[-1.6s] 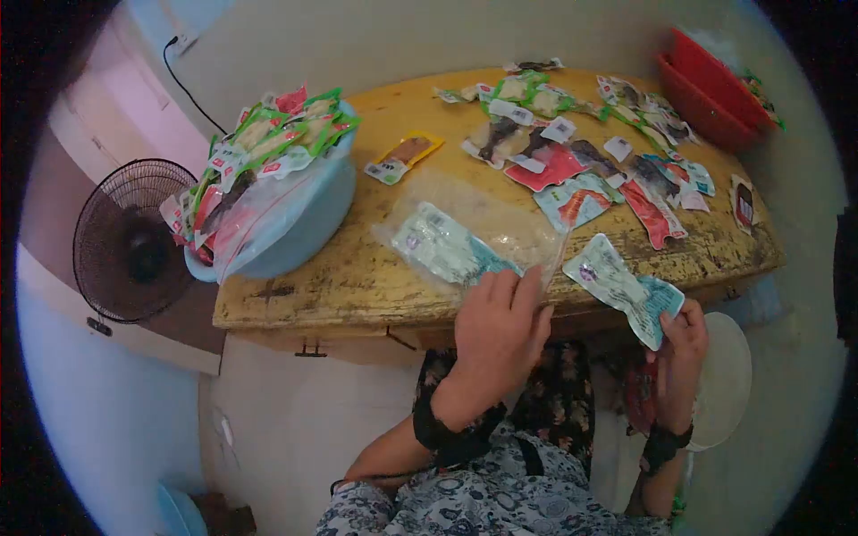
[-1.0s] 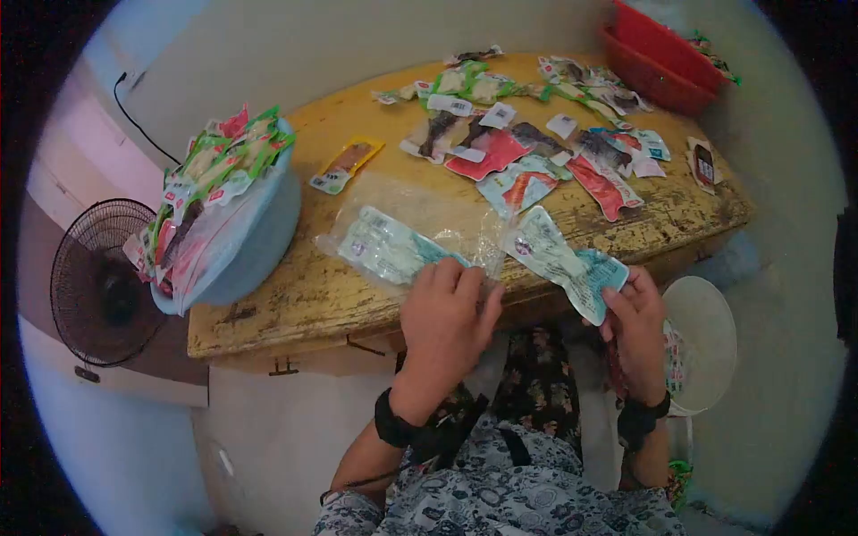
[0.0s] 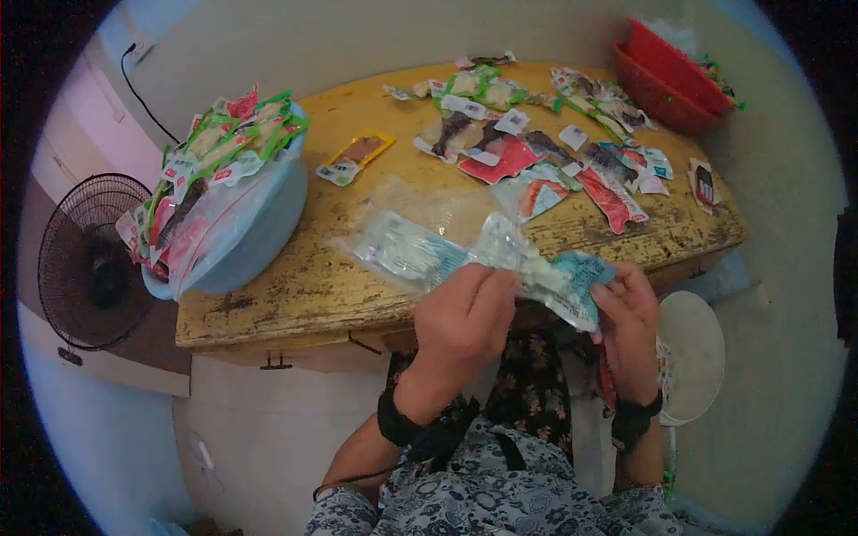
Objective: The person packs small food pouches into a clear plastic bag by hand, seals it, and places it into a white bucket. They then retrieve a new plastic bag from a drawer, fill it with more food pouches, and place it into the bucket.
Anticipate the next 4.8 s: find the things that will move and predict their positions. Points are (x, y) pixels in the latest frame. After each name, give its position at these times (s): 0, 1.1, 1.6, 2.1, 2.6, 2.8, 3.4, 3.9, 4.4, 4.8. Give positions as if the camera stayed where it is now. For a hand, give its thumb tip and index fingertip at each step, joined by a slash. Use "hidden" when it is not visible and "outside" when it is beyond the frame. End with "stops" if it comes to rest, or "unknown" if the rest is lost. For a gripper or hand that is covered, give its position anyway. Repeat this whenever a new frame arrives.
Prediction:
clear plastic zip bag: (426, 241) (453, 243) (481, 234) (486, 232) (490, 231) (492, 235) (465, 238) stops
white and light teal food pouch: (409, 252) (467, 260) (474, 255) (447, 261) stops
white and light teal food pouch: (543, 271) (459, 217) stops
white pouches with dark teal corner: (641, 161) (641, 161) (641, 161) (641, 161) (637, 154) (652, 141) (516, 285) (492, 294) (494, 308) (517, 336)
left hand: (508, 288)/(508, 279) (462, 264)/(456, 240) (476, 274)/(468, 230) (477, 274)/(471, 226) (481, 272)/(471, 228) (480, 274)/(475, 225) (494, 297)/(493, 260) (480, 304)/(468, 274) (487, 318)/(475, 290) (512, 353)/(503, 321)
right hand: (599, 287)/(598, 273) (516, 237)/(522, 198) (549, 243)/(542, 231) (672, 171)/(674, 163) (656, 161)/(662, 157) (678, 155)/(683, 150) (586, 331)/(597, 334) (604, 312)/(609, 285) (562, 327)/(565, 311) (573, 355)/(575, 342)

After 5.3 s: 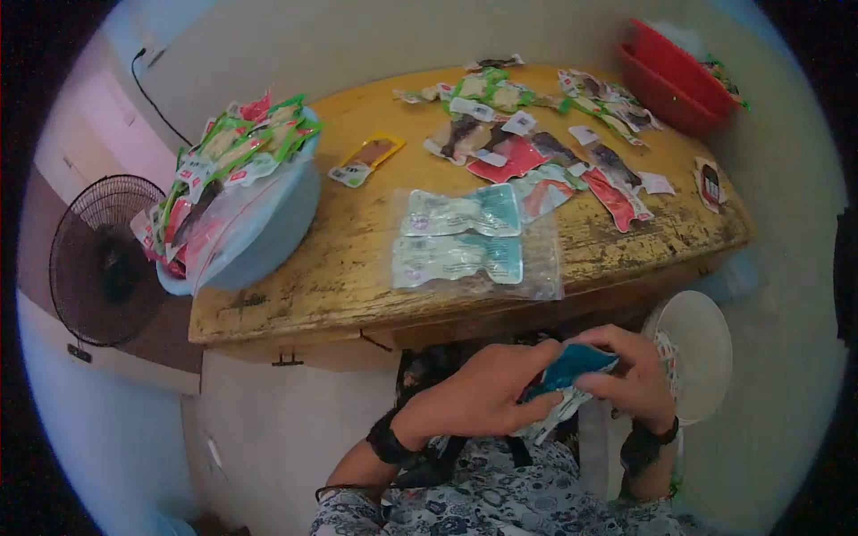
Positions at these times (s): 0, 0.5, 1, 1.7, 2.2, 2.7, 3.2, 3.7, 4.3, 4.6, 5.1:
clear plastic zip bag: (476, 243) (489, 238) (486, 235) (480, 233) (471, 238) (455, 237) (443, 249) (470, 247) (460, 254) (461, 252) (457, 247)
white and light teal food pouch: (457, 260) (457, 260) (452, 256) (441, 251) (429, 253) (409, 255) (389, 272) hidden hidden hidden hidden
white and light teal food pouch: (463, 213) (463, 213) (462, 212) (464, 210) (452, 212) (456, 211) (459, 210) (463, 209) (444, 213) stops
white pouches with dark teal corner: (566, 382) (656, 281) (642, 264) (645, 241) (557, 251) (485, 233) (451, 238) (468, 241) (453, 256) stops
left hand: (555, 397)/(563, 353) (584, 263)/(553, 239) (551, 237)/(535, 238) (527, 240)/(522, 233) (533, 251)/(532, 237) (537, 258)/(535, 244) (548, 258)/(554, 232) (428, 305)/(384, 225) (435, 305)/(408, 223) (438, 303)/(414, 223) (411, 295)/(414, 234)
right hand: (576, 387)/(574, 345) (692, 303)/(690, 288) (677, 282)/(674, 269) (678, 268)/(681, 258) (585, 264)/(588, 249) (547, 270)/(534, 264) (527, 251)/(522, 255) (511, 243)/(493, 222) (480, 253)/(468, 234) (487, 246)/(476, 230) (482, 258)/(482, 211)

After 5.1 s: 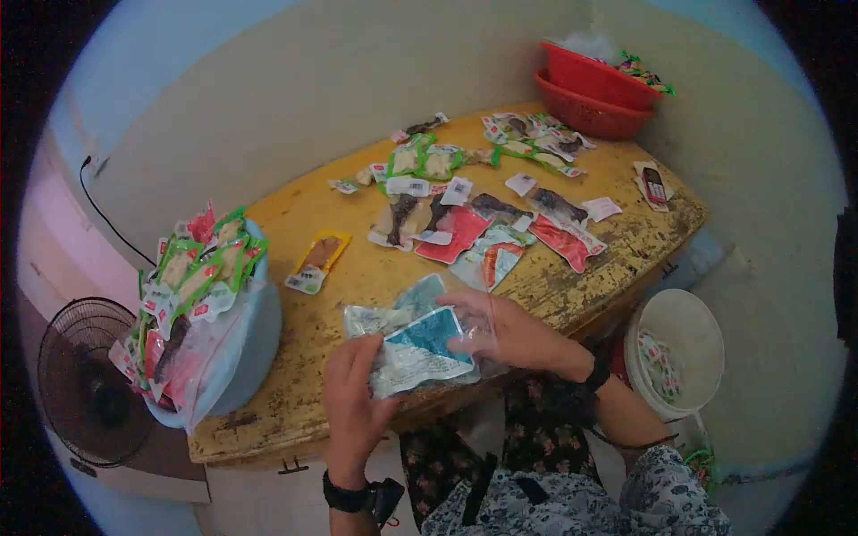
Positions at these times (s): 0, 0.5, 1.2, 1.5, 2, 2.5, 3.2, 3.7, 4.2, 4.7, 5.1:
pale blue pouch with orange picture: (493, 256) (493, 256) (484, 253) (510, 239) (516, 255) stops
left hand: (392, 393)/(379, 339) (382, 387)/(375, 343) (380, 395)/(385, 342) (382, 393)/(386, 342) (378, 393)/(384, 344) (381, 394)/(380, 339) (388, 385)/(381, 339) (409, 378)/(386, 338) (409, 382)/(392, 341) (388, 394)/(380, 339) (393, 395)/(377, 341)
right hand: (449, 347)/(438, 301) (510, 294)/(504, 275) (521, 256)/(509, 243) (544, 236)/(545, 231) (543, 249)/(542, 242) (540, 260)/(541, 241) (543, 262)/(546, 250) (545, 264)/(547, 251) (548, 263)/(549, 251) (541, 295)/(538, 277) (493, 315)/(498, 255)

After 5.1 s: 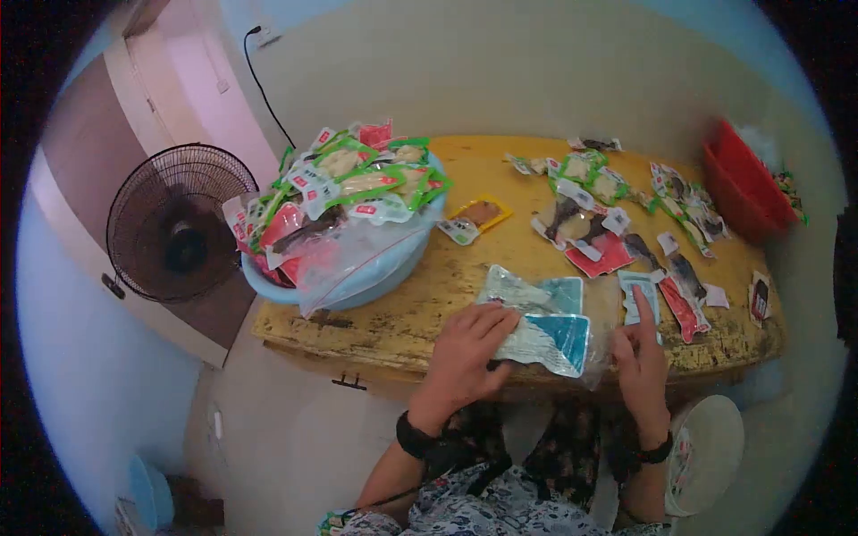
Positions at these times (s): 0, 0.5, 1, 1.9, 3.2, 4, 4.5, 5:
clear plastic zip bag: (547, 322) (553, 319) (557, 311) (539, 292) (533, 264) (551, 270) stops
white pouches with dark teal corner: (540, 342) (541, 341) (545, 338) (526, 319) (552, 288) (560, 293) (568, 287) (575, 301)
left hand: (502, 364)/(518, 314) (506, 368)/(513, 314) (521, 373)/(512, 319) (515, 340)/(453, 252) (533, 309)/(521, 269) (547, 310)/(536, 267) (547, 303)/(542, 272) (529, 262)/(539, 258)
right hand: (613, 338)/(638, 293) (598, 323)/(618, 280) (608, 288)/(624, 244) (557, 238)/(523, 189) (568, 323)/(580, 268) (575, 305)/(577, 263) (571, 298)/(580, 247) (606, 253)/(594, 244)

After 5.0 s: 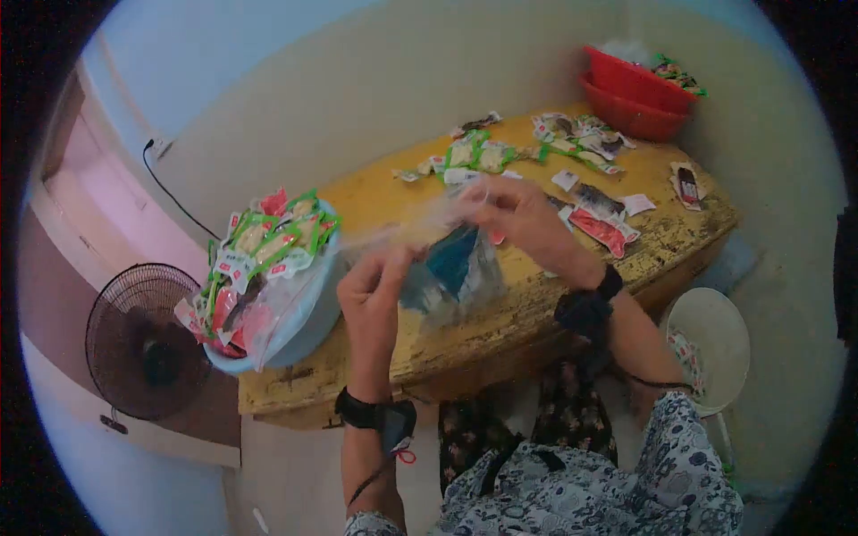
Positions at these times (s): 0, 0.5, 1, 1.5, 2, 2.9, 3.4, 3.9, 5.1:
clear plastic zip bag: (436, 255) (420, 253) (419, 255) (417, 256) (421, 252) (438, 269) (437, 264) (432, 282) (697, 326)
white pouches with dark teal corner: (460, 268) (448, 269) (447, 273) (445, 274) (450, 270) (454, 266) (453, 263) (442, 282) (698, 327)
left hand: (400, 254)/(412, 246) (368, 244)/(383, 240) (353, 239)/(369, 233) (342, 236)/(352, 226) (341, 236)/(353, 229) (377, 266)/(390, 261) (414, 289)/(400, 263) (414, 307)/(411, 292) (406, 308)/(402, 290)
right hand: (465, 216)/(455, 213) (468, 177)/(458, 193) (465, 173)/(457, 193) (461, 174)/(457, 187) (469, 174)/(470, 185) (481, 221)/(475, 222) (478, 193)/(475, 191) (435, 273)/(443, 259) (708, 327)/(706, 326)

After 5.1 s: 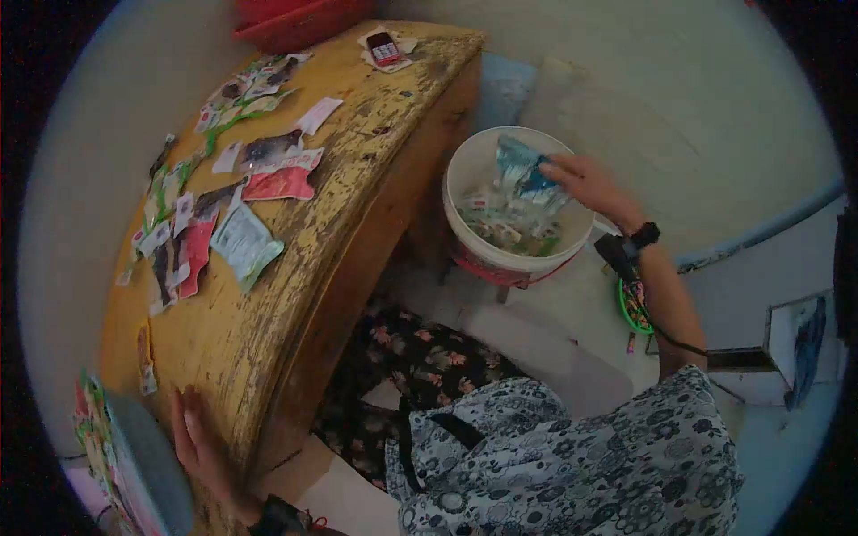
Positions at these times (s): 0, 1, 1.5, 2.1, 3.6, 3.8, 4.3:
wooden drawer: (365, 268) (365, 268) (365, 268) (365, 268) (355, 332) (352, 335) (415, 369)
left hand: (186, 414)/(176, 392) (182, 425)/(175, 403) (181, 418)/(173, 400) (258, 486)/(247, 481) (300, 464)/(295, 457) (283, 489)/(275, 484) (240, 530)/(226, 528)
right hand: (545, 171)/(542, 169) (533, 256)/(531, 255) (504, 215)/(503, 214) (373, 335)/(363, 328) (350, 338)/(352, 341) (347, 339)/(352, 345) (419, 377)/(410, 374)

